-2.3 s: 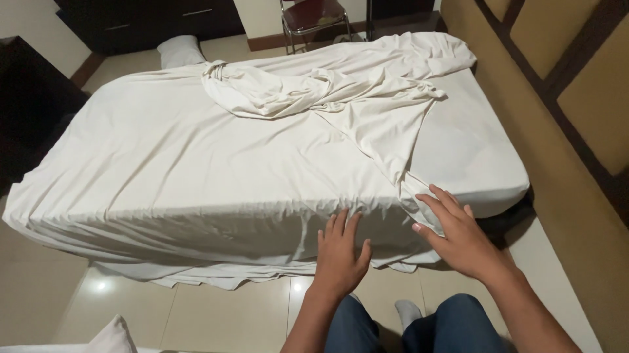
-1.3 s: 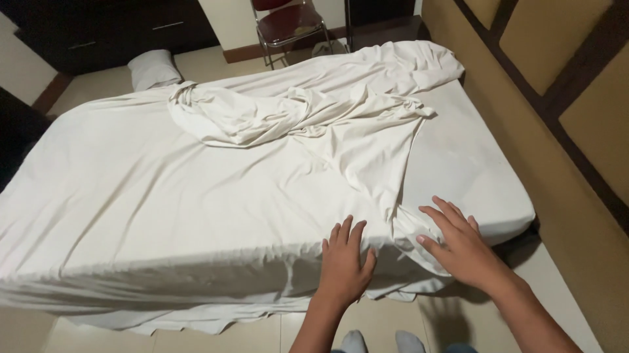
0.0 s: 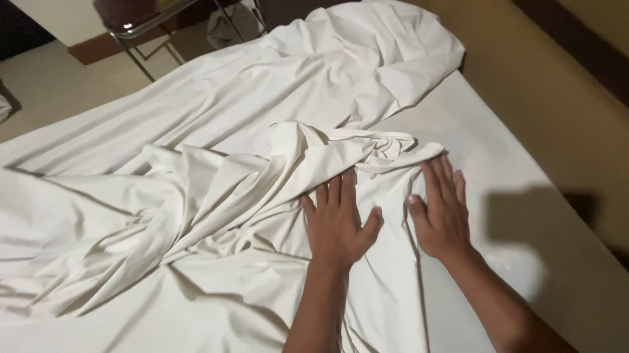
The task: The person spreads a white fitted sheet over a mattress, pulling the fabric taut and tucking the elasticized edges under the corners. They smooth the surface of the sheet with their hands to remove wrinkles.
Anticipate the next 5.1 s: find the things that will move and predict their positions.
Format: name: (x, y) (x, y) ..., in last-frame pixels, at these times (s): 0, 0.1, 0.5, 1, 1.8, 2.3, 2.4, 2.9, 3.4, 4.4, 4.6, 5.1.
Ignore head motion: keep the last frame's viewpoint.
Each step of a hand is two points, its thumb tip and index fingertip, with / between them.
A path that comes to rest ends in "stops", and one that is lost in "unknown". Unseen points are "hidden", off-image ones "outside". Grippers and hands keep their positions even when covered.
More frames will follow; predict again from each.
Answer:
white bed sheet: (201, 233) (207, 226) (225, 215) (214, 216) (207, 224) (204, 231) (205, 232) (202, 235) (203, 235) (198, 258) (197, 255) (192, 249)
left hand: (380, 210)/(345, 166) (373, 193)/(343, 156) (362, 166)/(353, 147) (314, 158)/(311, 144) (317, 168)/(307, 158) (323, 173)/(336, 142) (318, 162)/(318, 137) (330, 160)/(324, 145) (322, 165)/(311, 151) (345, 223)/(338, 205) (334, 216)/(320, 184) (328, 208)/(319, 186)
right hand: (410, 199)/(422, 161) (410, 179)/(423, 146) (389, 113)/(390, 87) (363, 128)/(360, 109) (369, 147)/(356, 136) (356, 132)/(353, 125) (357, 134)/(354, 127) (347, 160)/(347, 147) (377, 156)/(369, 146) (424, 196)/(419, 182) (417, 194)/(417, 178) (359, 197)/(343, 176)

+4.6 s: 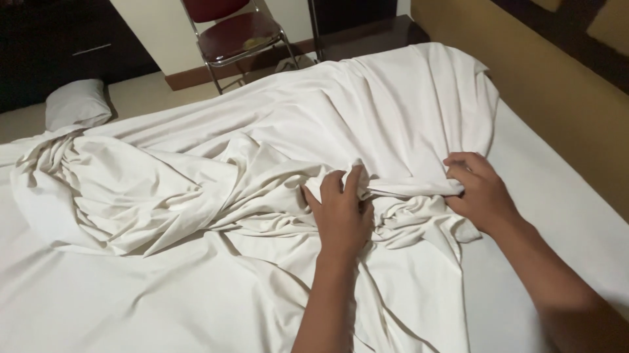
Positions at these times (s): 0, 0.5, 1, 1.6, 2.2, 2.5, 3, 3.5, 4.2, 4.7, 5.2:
white bed sheet: (244, 210) (237, 206) (239, 196) (236, 200) (239, 199) (238, 200) (236, 213) (233, 231) (224, 245) (220, 269) (222, 273)
left hand: (368, 204)/(360, 168) (363, 196)/(358, 174) (365, 195)/(362, 171) (355, 195)/(362, 166) (360, 194)/(361, 165) (362, 194)/(363, 167) (364, 195)/(363, 174) (371, 221)/(366, 186) (387, 317)/(385, 269) outside outside
right hand: (450, 198)/(451, 180) (393, 197)/(380, 175) (398, 197)/(390, 173) (395, 195)/(388, 170) (398, 186)/(391, 163) (402, 183)/(394, 165) (408, 196)/(410, 173) (452, 274)/(467, 237) outside outside outside

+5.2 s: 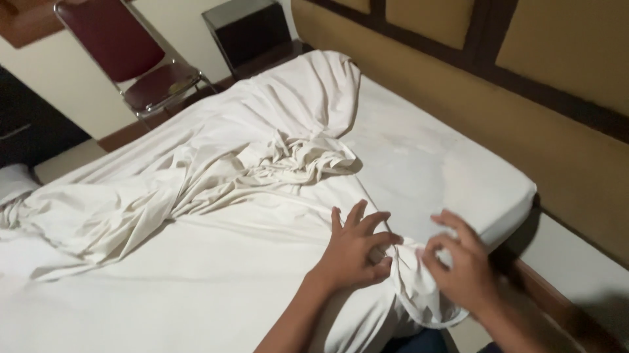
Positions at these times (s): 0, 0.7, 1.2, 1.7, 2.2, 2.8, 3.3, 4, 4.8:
white bed sheet: (195, 198) (235, 186) (259, 170) (278, 156) (285, 157) (295, 145) (289, 150) (235, 171) (218, 165)
left hand: (385, 268)/(397, 244) (440, 230)/(447, 204) (460, 196)/(461, 187) (478, 161)/(481, 149) (497, 193)/(510, 176) (518, 155)/(521, 140) (511, 167)/(522, 141) (403, 170)/(397, 147) (396, 166)/(393, 154)
right hand: (421, 251)/(432, 251) (469, 224)/(478, 217) (507, 212)/(514, 206) (520, 176)/(524, 174) (527, 216)/(539, 202) (548, 181)/(557, 181) (532, 184)/(540, 181) (416, 169)/(422, 150) (436, 167)/(437, 161)

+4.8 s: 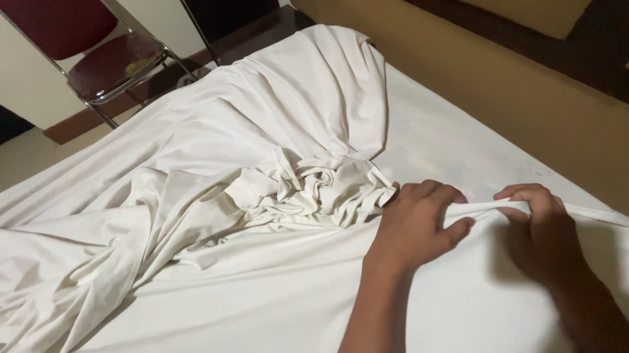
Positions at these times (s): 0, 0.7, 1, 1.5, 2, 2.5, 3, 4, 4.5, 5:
white bed sheet: (197, 240) (202, 235) (202, 237) (206, 234) (207, 235) (209, 235) (207, 230) (253, 188) (238, 190) (212, 200)
left hand: (469, 225)/(459, 202) (451, 238)/(453, 223) (451, 207)/(453, 201) (432, 219)/(436, 205) (432, 200)/(431, 187) (430, 197)/(429, 184) (422, 194)/(417, 178) (452, 116)/(457, 108) (456, 127)/(461, 100) (480, 190)/(471, 144)
right hand: (506, 210)/(507, 200) (517, 207)/(521, 201) (492, 221)/(498, 206) (519, 204)/(524, 197) (518, 201)/(526, 193) (455, 198)/(473, 153) (444, 184)/(447, 181) (504, 118)/(506, 122) (488, 137)/(491, 122) (515, 198)/(518, 166)

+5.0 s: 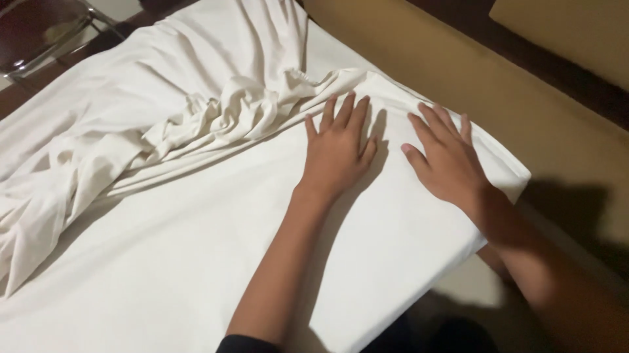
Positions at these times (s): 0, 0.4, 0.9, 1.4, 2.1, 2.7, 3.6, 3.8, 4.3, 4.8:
left hand: (374, 140)/(364, 97) (324, 160)/(298, 110) (387, 154)/(369, 103) (322, 164)/(295, 119) (319, 175)/(290, 130) (351, 130)/(330, 81) (317, 178)/(290, 127) (312, 179)/(282, 129) (238, 206)/(200, 163) (306, 179)/(277, 134)
right hand: (407, 147)/(412, 118) (410, 151)/(420, 106) (482, 146)/(507, 100) (445, 148)/(465, 99) (428, 155)/(445, 108) (430, 135)/(449, 80) (401, 162)/(418, 107) (392, 171)/(406, 113) (299, 191)/(300, 134) (377, 165)/(391, 112)

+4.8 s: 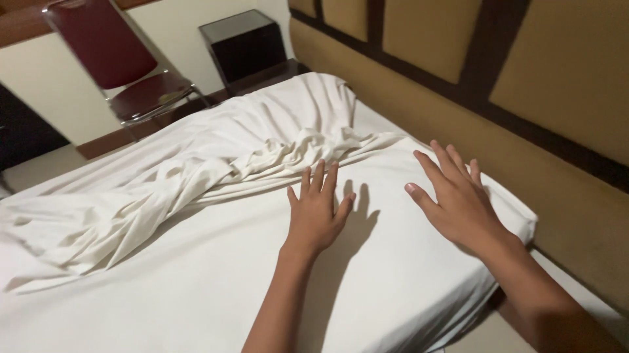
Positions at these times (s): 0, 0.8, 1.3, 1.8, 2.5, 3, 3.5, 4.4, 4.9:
white bed sheet: (208, 188) (208, 188) (208, 188) (208, 188) (208, 188) (250, 190) (252, 189) (212, 200) (215, 217)
left hand: (352, 198)/(333, 164) (361, 196)/(344, 162) (401, 197)/(387, 162) (405, 205)/(396, 180) (425, 192)/(419, 165) (467, 203)/(471, 184) (495, 187)/(491, 189) (372, 158)/(372, 136) (320, 154)/(315, 138)
right hand: (409, 186)/(419, 152) (414, 189)/(422, 154) (449, 195)/(460, 164) (427, 209)/(436, 185) (433, 195)/(444, 173) (501, 212)/(510, 198) (526, 217)/(533, 223) (389, 153)/(395, 131) (348, 141)/(358, 155)

